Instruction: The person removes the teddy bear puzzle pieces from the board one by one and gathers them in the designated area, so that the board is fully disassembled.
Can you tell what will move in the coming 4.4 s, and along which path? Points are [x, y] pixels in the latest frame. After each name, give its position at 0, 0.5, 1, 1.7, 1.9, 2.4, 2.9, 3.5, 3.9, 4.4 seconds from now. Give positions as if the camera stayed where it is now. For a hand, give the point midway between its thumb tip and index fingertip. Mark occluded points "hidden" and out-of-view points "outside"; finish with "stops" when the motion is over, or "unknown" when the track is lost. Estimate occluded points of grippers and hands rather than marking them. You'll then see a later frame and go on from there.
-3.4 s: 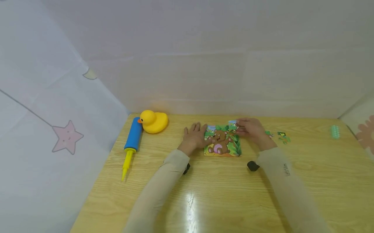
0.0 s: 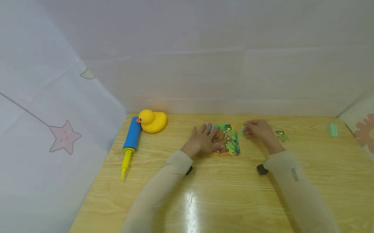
puzzle edge piece with bear paw and leaves: [232, 138] [232, 138] [232, 137] [232, 137] [231, 137] [231, 138] [232, 138] [234, 135] [243, 133] [256, 133]

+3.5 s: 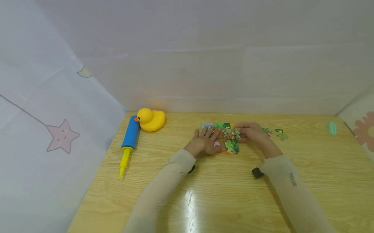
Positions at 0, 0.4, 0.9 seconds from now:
puzzle edge piece with bear paw and leaves: [233, 134] [241, 132] [255, 132]
right hand: [232, 128] [239, 127] [253, 126]

